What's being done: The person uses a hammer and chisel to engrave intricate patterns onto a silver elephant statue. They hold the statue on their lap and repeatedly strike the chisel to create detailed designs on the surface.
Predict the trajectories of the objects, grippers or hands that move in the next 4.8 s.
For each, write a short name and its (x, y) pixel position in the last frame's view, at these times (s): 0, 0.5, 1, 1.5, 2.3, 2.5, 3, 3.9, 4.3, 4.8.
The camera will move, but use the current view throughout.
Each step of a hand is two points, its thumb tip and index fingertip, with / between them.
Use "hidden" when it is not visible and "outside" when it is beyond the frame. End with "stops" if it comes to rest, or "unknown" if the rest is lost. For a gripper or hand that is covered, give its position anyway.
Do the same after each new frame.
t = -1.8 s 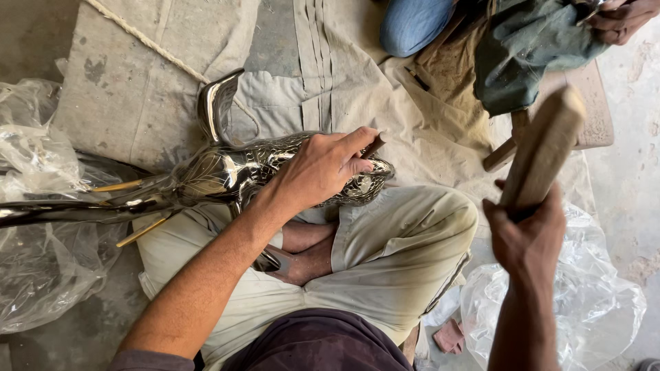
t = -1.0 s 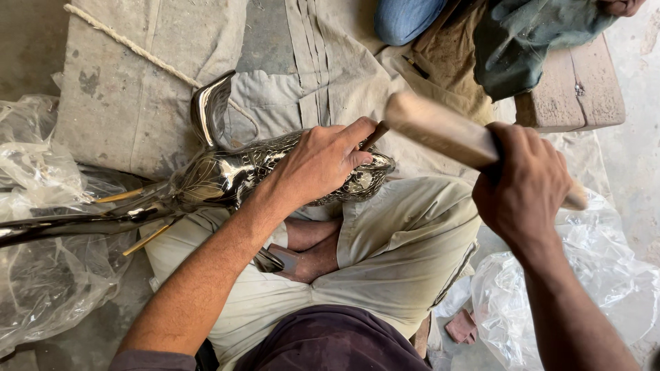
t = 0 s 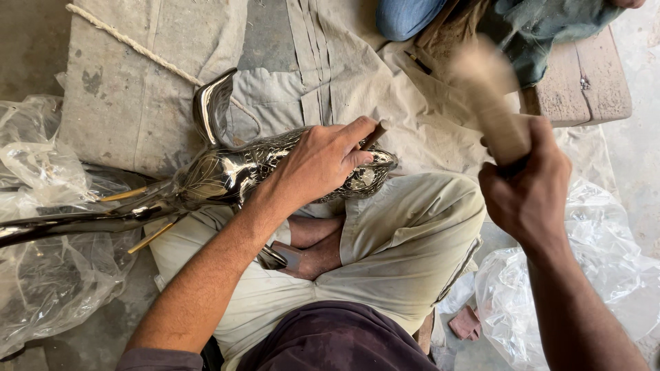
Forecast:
small metal chisel: (372, 137) (308, 138) (310, 150) (307, 154) (302, 153) (304, 153) (304, 151) (308, 153) (312, 163) (314, 175)
wooden mallet stick: (500, 124) (476, 135) (425, 103) (388, 96) (370, 101) (391, 108) (371, 103) (382, 114) (411, 123) (442, 119)
left hand: (373, 159)/(368, 133) (329, 146)/(312, 144) (329, 156)/(317, 157) (326, 157)/(315, 159) (321, 157)/(310, 159) (322, 155)/(311, 159) (323, 156)/(312, 156) (325, 157)/(315, 158) (331, 156)/(322, 158) (331, 162)/(319, 159)
right hand: (491, 161)/(504, 125) (499, 158)/(497, 124) (456, 91)/(441, 81) (413, 102)/(394, 66) (393, 95)/(383, 79) (406, 97)/(393, 84) (395, 97)/(388, 76) (404, 103)/(403, 97) (411, 108)/(395, 94) (377, 123)/(378, 101)

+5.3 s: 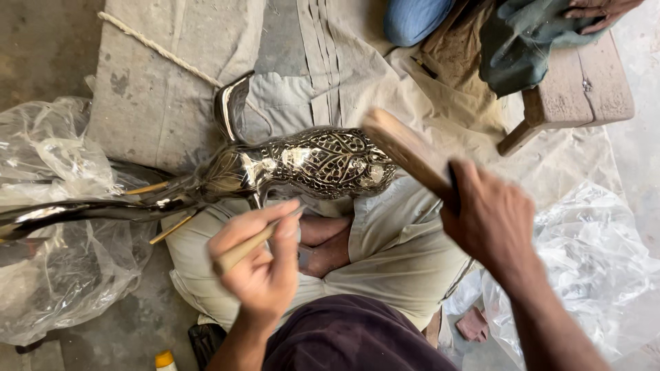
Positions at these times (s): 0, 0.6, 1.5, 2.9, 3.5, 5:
small metal chisel: (253, 243) (331, 190) (422, 173) (391, 151) (368, 155) (403, 171)
wooden mallet stick: (438, 180) (465, 254) (530, 213) (524, 151) (487, 144) (492, 214)
left hand: (287, 224)/(273, 219) (350, 203)/(340, 190) (408, 180)/(435, 159) (394, 170)/(394, 148) (378, 165)/(370, 145) (385, 168)/(407, 165)
right hand: (449, 188)/(457, 174) (450, 276)/(468, 257) (502, 238)/(546, 207) (531, 181)/(531, 147) (504, 151)/(497, 120) (502, 224)/(510, 196)

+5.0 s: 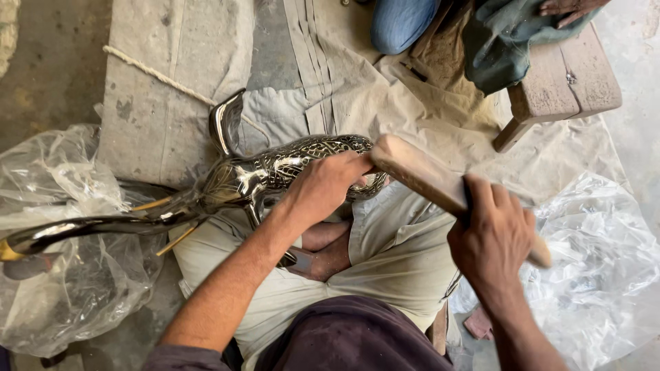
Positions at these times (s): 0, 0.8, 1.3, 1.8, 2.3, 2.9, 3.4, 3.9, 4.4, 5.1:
small metal chisel: (369, 169) (376, 151) (376, 158) (375, 162) (377, 166) (358, 141) (359, 152) (341, 142) (304, 146) (317, 146)
wooden mallet stick: (456, 196) (440, 209) (454, 194) (438, 200) (431, 206) (419, 225) (431, 192) (425, 139) (369, 103) (399, 120)
left hand: (352, 169)/(372, 163) (365, 163)/(370, 150) (362, 160)/(375, 154) (356, 162)/(379, 155) (357, 163)/(376, 159) (358, 153)/(360, 136) (347, 163)/(354, 145) (339, 154)/(342, 138) (318, 148)/(309, 148) (327, 147)/(318, 152)
right hand: (468, 203)/(468, 175) (438, 222)/(451, 199) (458, 213)/(468, 183) (442, 219)/(456, 186) (428, 228)/(448, 204) (398, 244)/(414, 226) (414, 220)/(436, 189) (432, 159)/(441, 134) (398, 101)/(392, 93) (411, 105)/(410, 97)

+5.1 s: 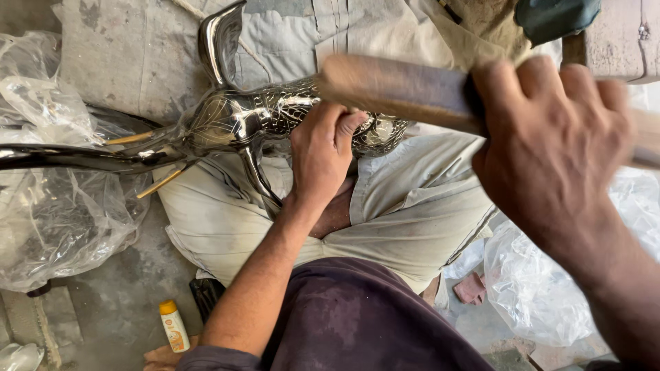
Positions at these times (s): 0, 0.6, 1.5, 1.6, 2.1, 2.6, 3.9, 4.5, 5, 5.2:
engraved silver elephant statue: (272, 113) (272, 113) (272, 113) (272, 113) (272, 113) (258, 136) (278, 154) stops
small metal chisel: (349, 110) (407, 88) (398, 104) (388, 99) (174, 68) (189, 30) (303, 169) (316, 173) (320, 173) (330, 168)
wooden mallet stick: (474, 105) (516, 142) (501, 168) (456, 174) (520, 205) (424, 92) (471, 132) (469, 135) (476, 138) (476, 143)
left hand: (361, 116)/(347, 118) (403, 110)/(410, 80) (368, 102)/(402, 93) (377, 110)/(388, 98) (205, 79)/(188, 69) (197, 53)/(187, 52) (314, 170)/(307, 162) (312, 171)/(318, 166) (322, 172)/(322, 163) (345, 173)/(332, 153)
right hand: (500, 89)/(502, 76) (511, 152)/(527, 126) (467, 181)/(492, 155) (459, 202)/(475, 173) (479, 217)/(498, 205) (398, 116)/(404, 98) (438, 156)/(456, 141) (439, 159)/(460, 147) (442, 161)/(464, 151) (449, 169)/(465, 156)

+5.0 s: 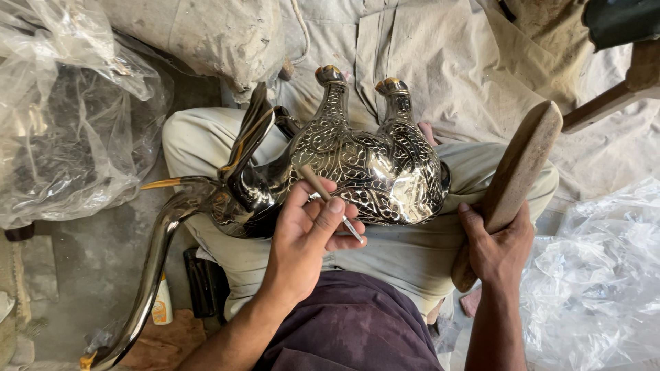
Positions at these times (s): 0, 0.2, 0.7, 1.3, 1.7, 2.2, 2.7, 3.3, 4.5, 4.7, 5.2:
small metal chisel: (331, 202) (345, 202) (345, 210) (349, 209) (354, 209) (352, 224) hidden hidden hidden hidden (345, 214)
wooden mallet stick: (507, 194) (506, 200) (530, 193) (461, 166) (472, 178) (493, 200) (467, 209) (466, 216) (496, 206) (499, 207) (497, 196)
left hand: (334, 204)/(336, 188) (362, 214)/(352, 184) (365, 214)/(355, 199) (368, 216)/(359, 204) (368, 219)/(360, 208) (371, 221)/(363, 202) (371, 225)/(360, 219) (370, 224)/(363, 217) (368, 216)/(365, 199) (369, 213)/(363, 202) (365, 212)/(354, 194)
right hand: (463, 207)/(488, 201) (467, 218)/(487, 206) (545, 219)/(558, 172) (498, 184)/(474, 125) (515, 206)/(500, 141) (511, 213)/(489, 153) (505, 219)/(496, 166) (498, 214)/(485, 165) (521, 222)/(506, 164) (535, 227)/(515, 167) (534, 208)/(527, 149)

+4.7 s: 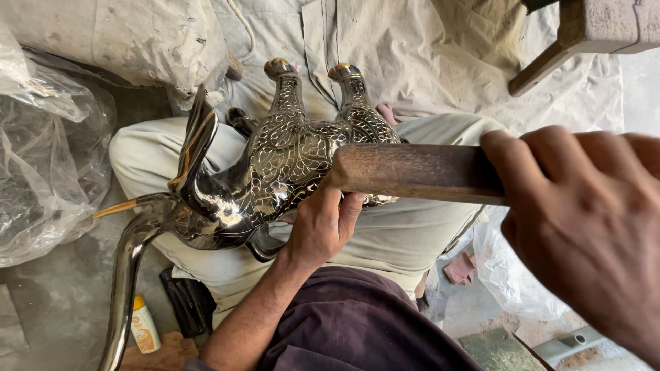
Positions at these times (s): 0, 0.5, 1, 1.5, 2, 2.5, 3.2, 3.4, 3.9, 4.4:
small metal chisel: hidden (334, 200) (337, 177) (342, 146) (431, 155) (426, 153) stops
wooden mallet stick: (490, 175) (492, 166) (468, 155) (487, 185) (470, 207) (519, 189) (548, 189) (510, 194) (531, 197) (533, 194)
left hand: (358, 196)/(351, 185) (354, 195)/(341, 178) (358, 196)/(351, 177) (364, 165)/(350, 136) (420, 174)/(440, 142) (414, 173)/(430, 147) (411, 172)/(422, 148) (411, 172)/(425, 146) (408, 171)/(427, 144) (405, 167)/(429, 144)
right hand: (523, 189)/(504, 135) (525, 172)/(520, 117) (500, 160)/(494, 118) (473, 210)/(502, 195) (468, 226)/(485, 196) (488, 208)/(516, 177) (513, 210)/(536, 191) (509, 209)/(529, 183) (501, 207)/(531, 186) (487, 205)/(520, 190)

